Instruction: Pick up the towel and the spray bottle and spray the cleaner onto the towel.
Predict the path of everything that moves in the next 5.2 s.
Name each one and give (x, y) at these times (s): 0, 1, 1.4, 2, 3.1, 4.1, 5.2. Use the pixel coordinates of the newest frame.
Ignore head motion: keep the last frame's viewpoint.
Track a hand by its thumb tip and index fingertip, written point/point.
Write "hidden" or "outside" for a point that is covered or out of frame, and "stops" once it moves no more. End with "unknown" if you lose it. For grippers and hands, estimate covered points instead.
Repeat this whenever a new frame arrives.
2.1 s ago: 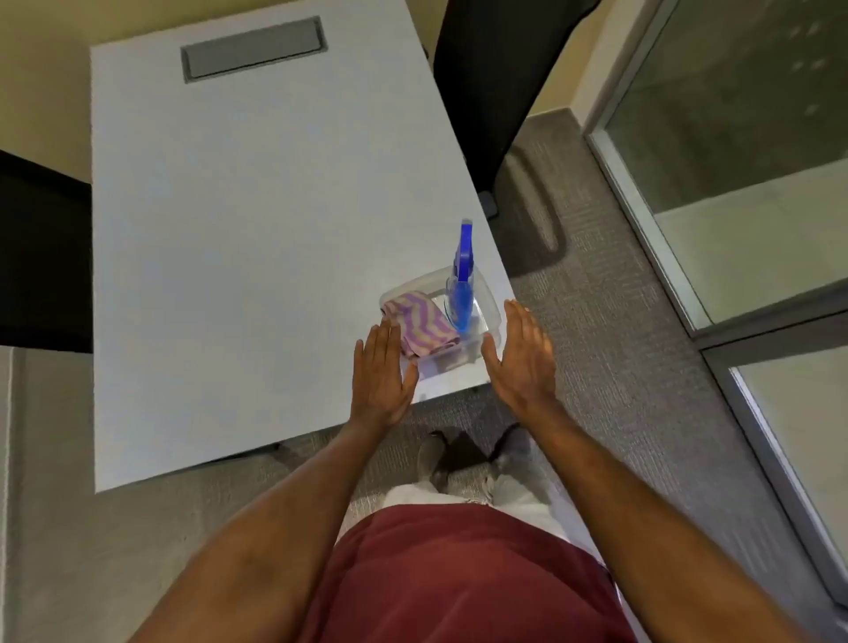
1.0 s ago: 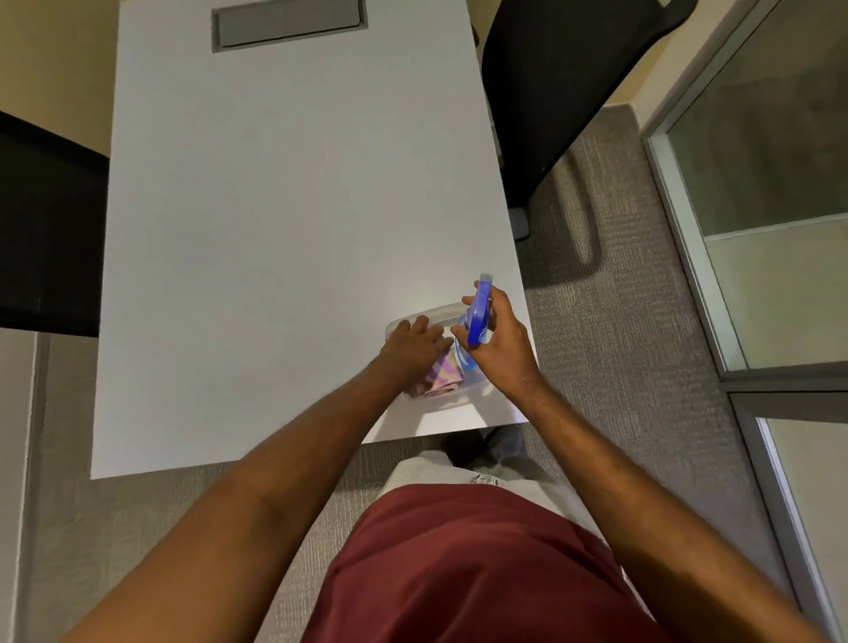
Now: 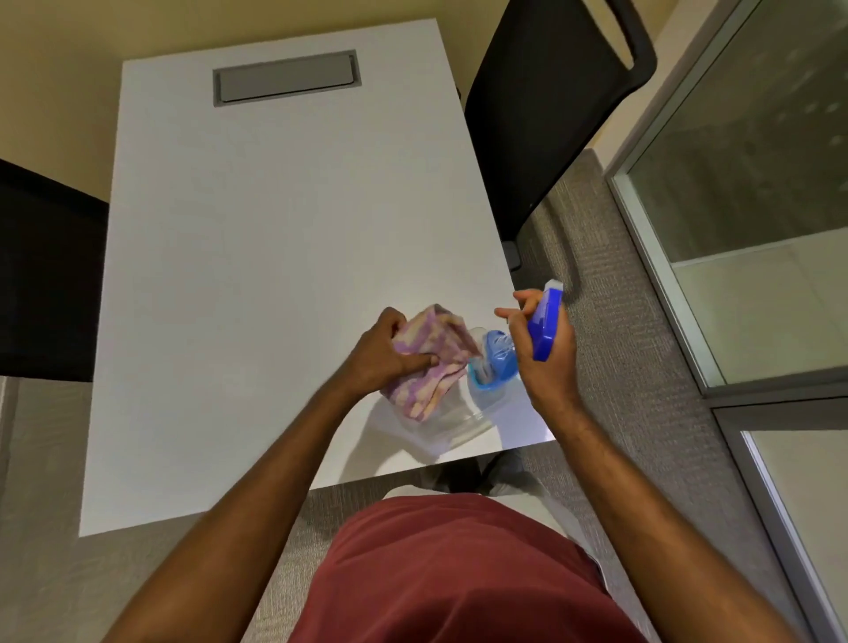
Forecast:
pink and cream zigzag towel: (431, 361) (475, 264) (500, 251) (502, 247) (464, 222) (478, 273) (455, 240)
blue spray bottle: (514, 345) (543, 333) (567, 317) (588, 305) (581, 329) (561, 355) (531, 374)
left hand: (439, 358)/(410, 332) (430, 228)/(442, 229) (460, 251)/(465, 248) (432, 228)/(471, 232) (431, 215)/(437, 210) (462, 233)/(475, 234) (401, 211)/(437, 211)
right hand: (517, 312)/(522, 304) (507, 272)/(527, 256) (553, 254)/(565, 235) (560, 244)/(570, 234) (554, 239)/(550, 273) (497, 287)/(522, 315) (466, 305)/(482, 334)

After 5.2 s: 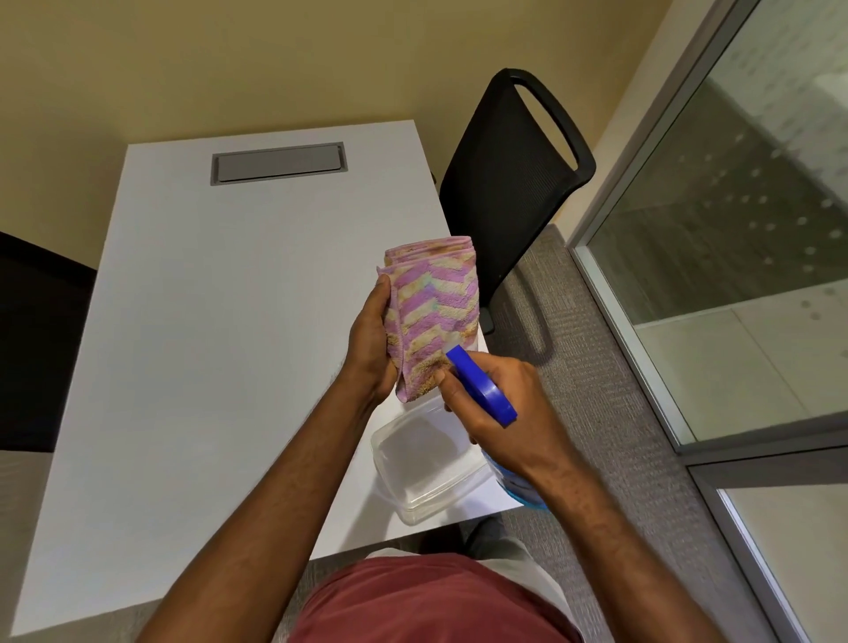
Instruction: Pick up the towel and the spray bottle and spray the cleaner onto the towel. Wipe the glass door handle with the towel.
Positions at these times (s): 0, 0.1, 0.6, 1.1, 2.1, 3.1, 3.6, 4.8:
pink and cream zigzag towel: (431, 312) (433, 313) (419, 312) (419, 312) (396, 330) (393, 336) (399, 337) (794, 385)
blue spray bottle: (501, 435) (495, 436) (517, 439) (485, 446) (485, 401) (470, 417) stops
left hand: (383, 285)/(415, 286) (384, 287)/(416, 287) (369, 283)/(401, 283) (368, 285)/(400, 285) (342, 304)/(376, 304) (340, 312)/(373, 311) (347, 310)/(381, 309) (819, 348)/(789, 346)
right hand: (440, 373)/(456, 399) (433, 376)/(453, 406) (465, 357)/(486, 396) (422, 384)/(454, 416) (471, 360)/(480, 370) (468, 448)/(481, 403) (500, 451)/(496, 450) outside

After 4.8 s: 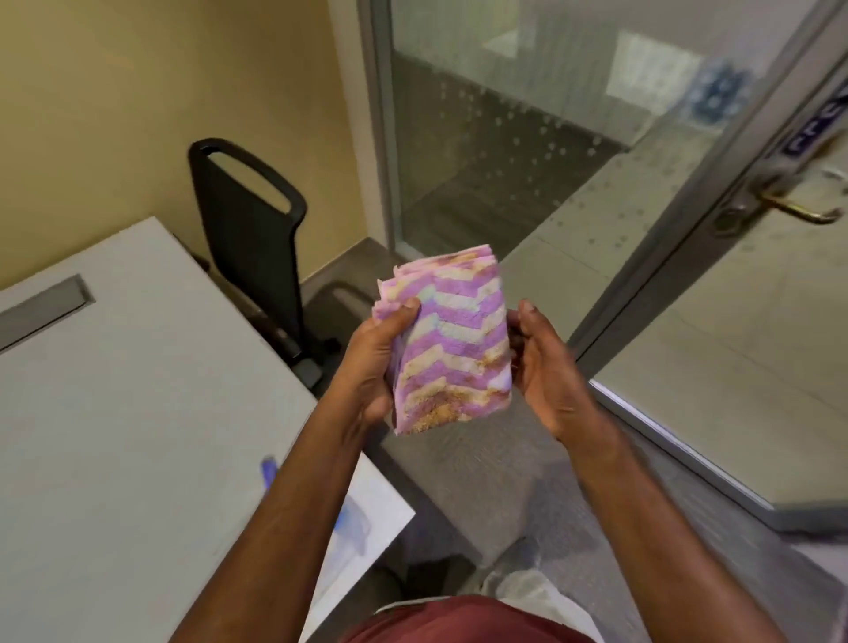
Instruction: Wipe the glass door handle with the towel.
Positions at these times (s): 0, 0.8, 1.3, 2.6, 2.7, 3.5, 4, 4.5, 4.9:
pink and cream zigzag towel: (448, 339) (761, 287) outside (827, 128) (803, 167) (837, 145) (819, 148) (799, 166) (800, 164)
left hand: (434, 308)/(439, 307) (759, 235)/(749, 254) (753, 116)/(761, 110) outside outside outside stops
right hand: (526, 302)/(492, 312) (780, 285)/(757, 264) outside (791, 170)/(798, 119) (793, 188)/(777, 145) (820, 162)/(815, 125) (802, 161)/(802, 122) (777, 185)/(778, 143) (772, 190)/(784, 139)

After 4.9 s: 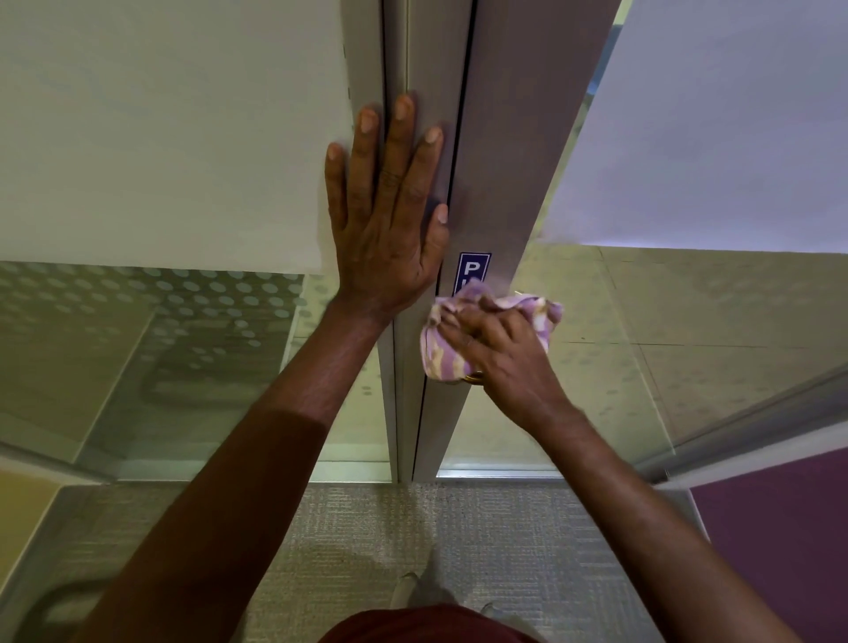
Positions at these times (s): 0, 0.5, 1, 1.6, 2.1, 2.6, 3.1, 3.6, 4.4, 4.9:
pink and cream zigzag towel: (485, 331) (474, 325) (477, 349) (477, 356) (491, 375) (491, 368) (495, 369) (493, 367) (498, 366) (534, 364)
right hand: (477, 364)/(452, 314) (474, 366)/(451, 314) (449, 368)/(435, 339) (452, 382)/(430, 348) (444, 420)/(450, 366) (456, 370)/(471, 360) (470, 375)/(478, 351) (443, 352)/(472, 363) (455, 377)/(481, 363) (508, 388)/(509, 357)

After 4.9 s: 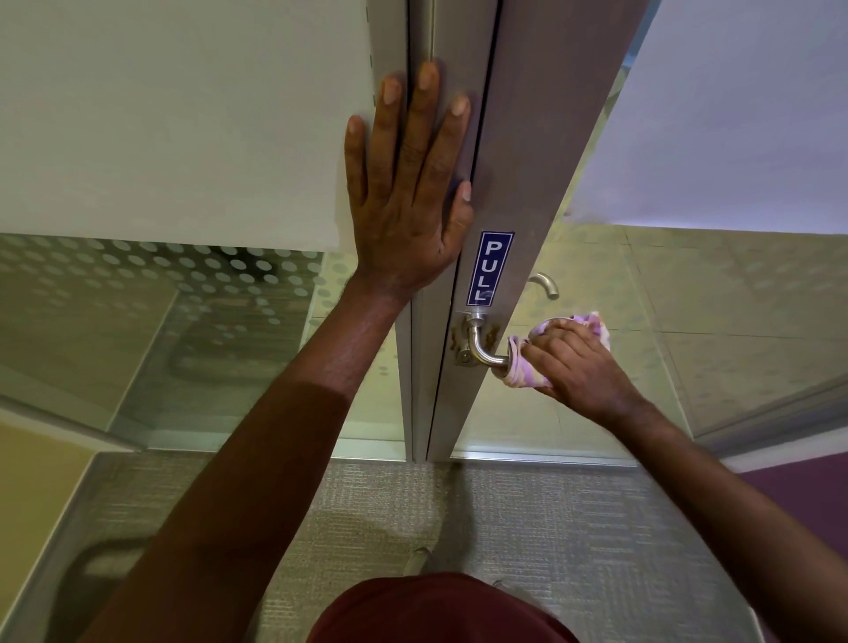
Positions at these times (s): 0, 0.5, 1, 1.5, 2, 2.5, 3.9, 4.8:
pink and cream zigzag towel: (554, 349) (525, 356) (552, 352) (541, 367) (533, 385) (591, 349) (509, 435) (511, 377)
left hand: (447, 165)/(426, 96) (447, 166)/(426, 97) (447, 166)/(427, 98) (451, 162)/(431, 86) (451, 159)/(429, 84) (459, 166)/(445, 82) (447, 165)/(425, 94) (447, 166)/(423, 94)
right hand: (526, 372)/(528, 341) (464, 343)/(492, 349) (522, 371)/(529, 342) (567, 347)/(566, 348) (565, 326)/(542, 365) (560, 363)/(597, 336) (549, 411)/(516, 401) (499, 382)/(527, 354)

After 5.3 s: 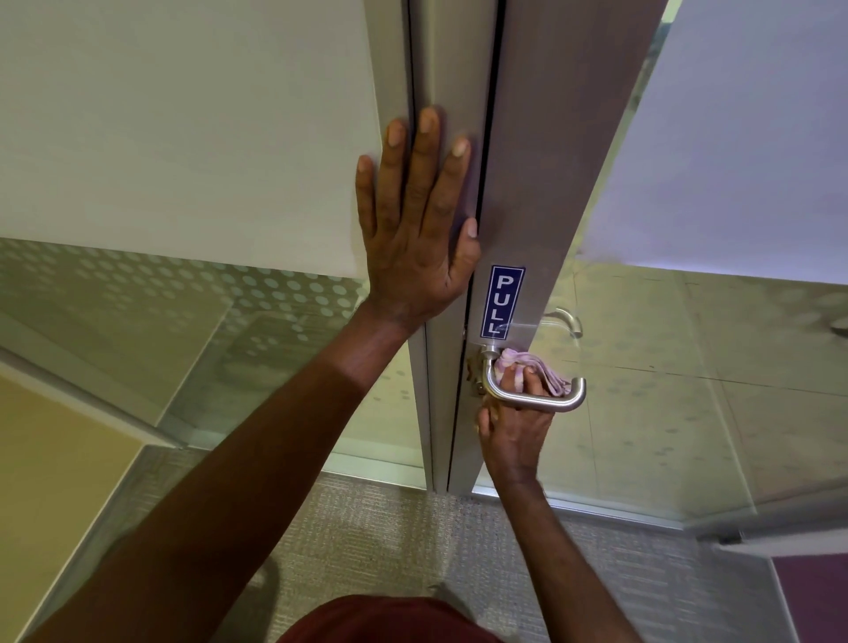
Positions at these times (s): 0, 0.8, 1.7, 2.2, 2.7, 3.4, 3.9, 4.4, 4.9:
pink and cream zigzag towel: (527, 374) (519, 381) (507, 422) (519, 377) (494, 425) (515, 371) (477, 445) (507, 368) (494, 389)
right hand: (488, 412)/(511, 368) (485, 416)/(497, 381) (498, 429)/(485, 407) (491, 398)/(512, 364) (473, 417)/(486, 403) (484, 396)/(508, 354) (473, 442)/(469, 420) (510, 416)/(500, 363) (496, 388)/(492, 367)

